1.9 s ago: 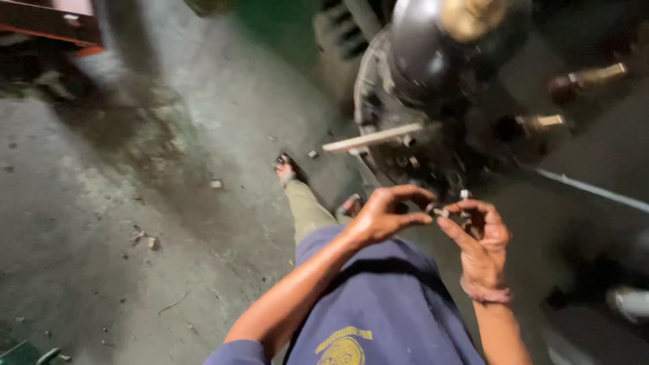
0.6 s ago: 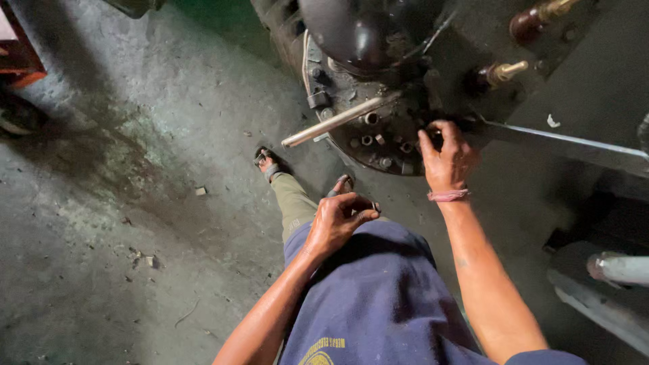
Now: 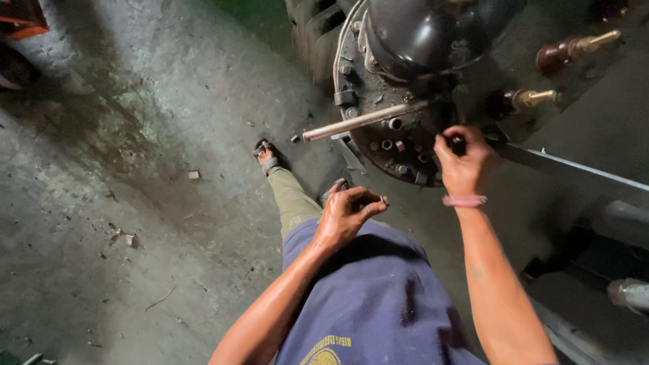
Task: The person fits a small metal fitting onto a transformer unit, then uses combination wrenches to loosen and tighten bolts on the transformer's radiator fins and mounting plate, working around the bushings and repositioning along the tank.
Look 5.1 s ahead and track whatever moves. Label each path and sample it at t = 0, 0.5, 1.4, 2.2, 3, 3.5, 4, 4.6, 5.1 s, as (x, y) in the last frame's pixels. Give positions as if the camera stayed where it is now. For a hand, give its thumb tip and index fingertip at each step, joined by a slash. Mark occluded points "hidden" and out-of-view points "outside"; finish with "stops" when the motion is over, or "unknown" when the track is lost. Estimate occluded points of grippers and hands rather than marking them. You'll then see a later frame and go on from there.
open-end wrench: hidden hidden hidden (375, 150) (385, 140) (375, 223) (369, 222) hidden hidden
steel hex bolt: hidden hidden hidden hidden hidden (409, 165) (393, 156) (402, 218) (396, 229)
bunch of steel bolts: (457, 145) (468, 166) (411, 214) (432, 226) (450, 219) (449, 208) (439, 190) (414, 241) (400, 246)
left hand: (384, 207)/(379, 204) (423, 152)/(420, 141) (403, 189)/(414, 191) (425, 145)/(431, 135) (446, 134)/(452, 123) (393, 148)/(406, 148) (374, 143)/(387, 145) (403, 221)/(408, 214) (397, 224)/(399, 229)
right hand: (440, 136)/(449, 135) (479, 163)/(478, 161) (416, 217)/(418, 213) (433, 232)/(438, 228) (453, 225)/(458, 223) (453, 219)/(460, 210) (443, 197)/(450, 187) (422, 238)/(424, 232) (402, 246)/(410, 244)

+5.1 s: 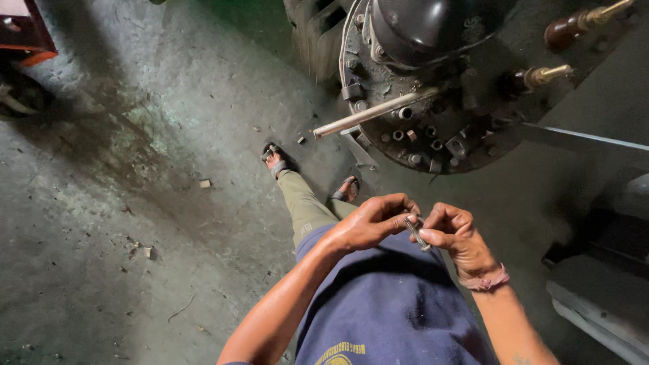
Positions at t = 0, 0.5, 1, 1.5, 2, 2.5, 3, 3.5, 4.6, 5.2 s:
open-end wrench: hidden hidden hidden hidden (448, 140) (344, 119) (240, 68) outside outside outside
steel hex bolt: (414, 220) hidden hidden hidden hidden (264, 88) (202, 64) outside hidden hidden
bunch of steel bolts: (419, 236) (405, 245) (402, 237) (402, 216) hidden hidden hidden hidden hidden hidden
left hand: (414, 214)/(417, 220) (405, 215)/(401, 222) (403, 209)/(396, 224) (387, 181)/(384, 200) (305, 132)/(329, 138) (248, 74)/(264, 71) (159, 32)/(173, 26) outside outside outside
right hand: (421, 236)/(428, 234) (410, 245)/(419, 242) (409, 239)/(420, 236) (411, 221)/(416, 219) (416, 151)/(441, 134) (305, 129)/(317, 128) (209, 80)/(221, 82) outside outside outside

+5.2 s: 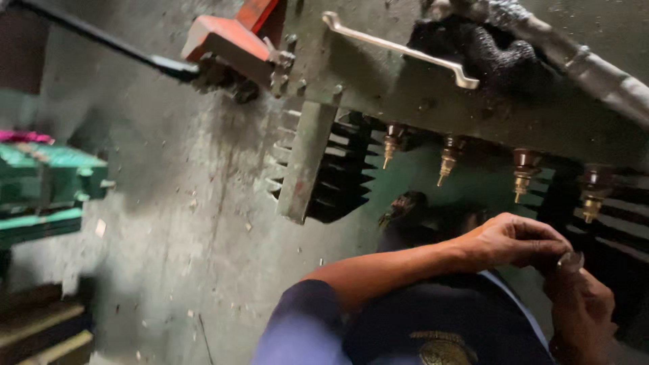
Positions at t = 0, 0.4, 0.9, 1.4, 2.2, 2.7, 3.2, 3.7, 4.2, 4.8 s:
open-end wrench: (571, 266) (571, 231) (526, 215) (502, 166) (461, 167) (450, 181) (450, 184) (437, 116) (457, 101) (422, 70)
steel hex bolt: hidden hidden (487, 199) (457, 157) (416, 161) (416, 167) (416, 166) (409, 103) hidden hidden
left hand: (557, 249)/(564, 257) (484, 205)/(497, 207) (466, 183)/(476, 193) (405, 151)/(417, 139) (400, 166)/(408, 150) (396, 168)/(404, 152) (398, 159)/(405, 157) (410, 124)/(415, 118) (417, 118)/(419, 108) (429, 114)/(434, 113)
right hand: (563, 256)/(542, 278) (530, 228)/(550, 228) (492, 205)/(504, 190) (460, 167)/(469, 153) (424, 172)/(430, 155) (423, 172)/(429, 167) (420, 171)/(427, 163) (412, 109)/(419, 94) (400, 105)/(420, 93) (384, 48)/(410, 51)

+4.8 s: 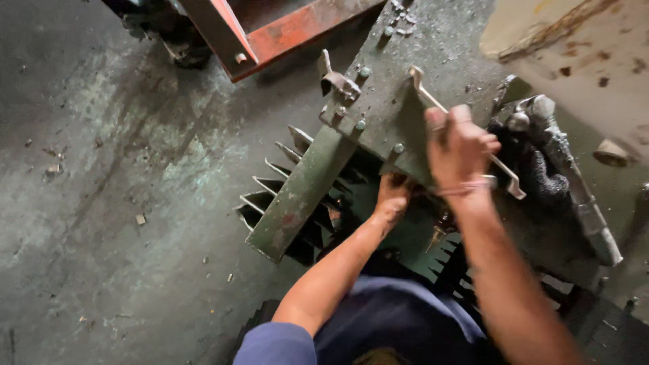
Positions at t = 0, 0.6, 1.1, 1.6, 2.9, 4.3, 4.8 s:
open-end wrench: (462, 152) (440, 154) (425, 153) (417, 151) (433, 145) (438, 146) (438, 147)
left hand: (419, 176)/(422, 176) (413, 185)/(410, 183) (403, 177)/(395, 163) (388, 165)/(386, 155) (414, 156)/(429, 157) (423, 163)/(427, 155) (418, 162)/(425, 157)
right hand: (435, 115)/(456, 129) (400, 126)/(419, 135) (388, 132)/(402, 129) (384, 132)/(398, 124) (392, 122)/(410, 126) (397, 121)/(416, 128) (397, 119)/(416, 126)

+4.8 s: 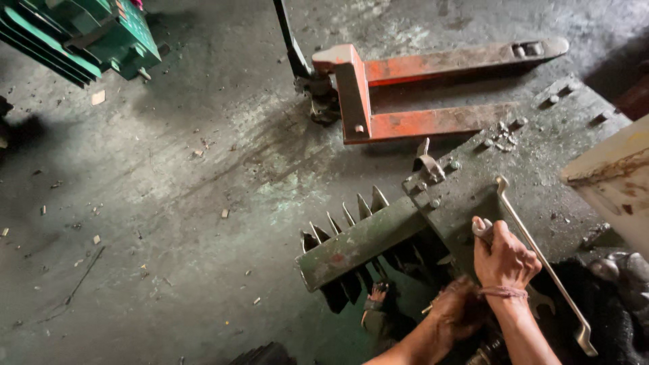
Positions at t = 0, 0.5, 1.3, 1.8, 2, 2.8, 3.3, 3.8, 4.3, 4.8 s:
open-end wrench: (512, 267) (512, 266) (508, 265) (510, 268) (510, 269) (515, 267) (502, 266) (423, 305) (402, 294) (430, 302)
long offset ring wrench: (546, 264) (546, 264) (546, 264) (546, 264) (546, 264) (546, 264) (546, 264) (546, 264) (546, 264) (559, 260)
left hand: (485, 271)/(494, 269) (483, 275)/(484, 253) (481, 265)/(487, 265) (485, 278)/(494, 268) (483, 277)/(489, 272) (484, 274)/(476, 267) (476, 276)/(485, 282) (428, 296)/(435, 297) (410, 294)/(416, 288) (445, 293)/(465, 282)
right hand: (476, 222)/(495, 238) (475, 225)/(494, 240) (473, 223)/(492, 240) (473, 222)/(493, 241) (475, 222)/(495, 241) (477, 221)/(496, 243) (455, 226)/(486, 240) (455, 291)/(511, 279) (594, 344)/outside (531, 260)/(554, 257)

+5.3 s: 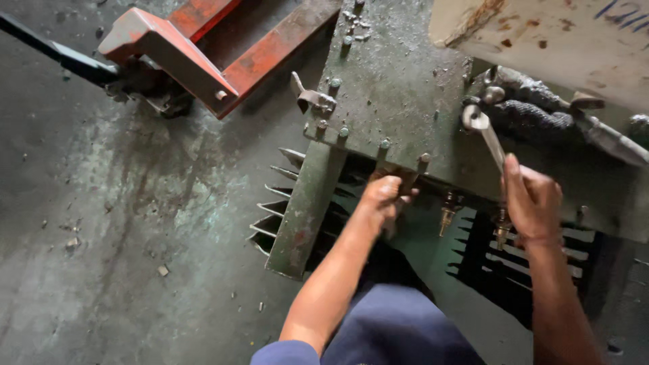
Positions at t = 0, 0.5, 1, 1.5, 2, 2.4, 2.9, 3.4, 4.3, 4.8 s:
open-end wrench: (391, 208) (414, 209) (410, 206) hidden hidden hidden (395, 198) hidden hidden (422, 222)
long offset ring wrench: (502, 162) (514, 167) (496, 213) (509, 197) (506, 148) (493, 149) (464, 224) (510, 154) (508, 187) (539, 205)
left hand: (403, 174)/(407, 163) (428, 144)/(421, 147) (424, 144)/(414, 144) (420, 140)/(411, 160) (409, 148)/(377, 143) (399, 144)/(375, 139) (407, 130)/(397, 136) (398, 144)/(383, 158) (377, 199)/(379, 186) (422, 202)/(421, 180)
right hand: (510, 159)/(501, 188) (466, 169)/(480, 172) (472, 190)/(470, 169) (458, 188)/(473, 192) (459, 152)/(487, 154) (449, 163)/(474, 152) (444, 208)/(448, 225) (457, 159)/(492, 162) (459, 176)/(485, 191) (513, 204)/(538, 218)

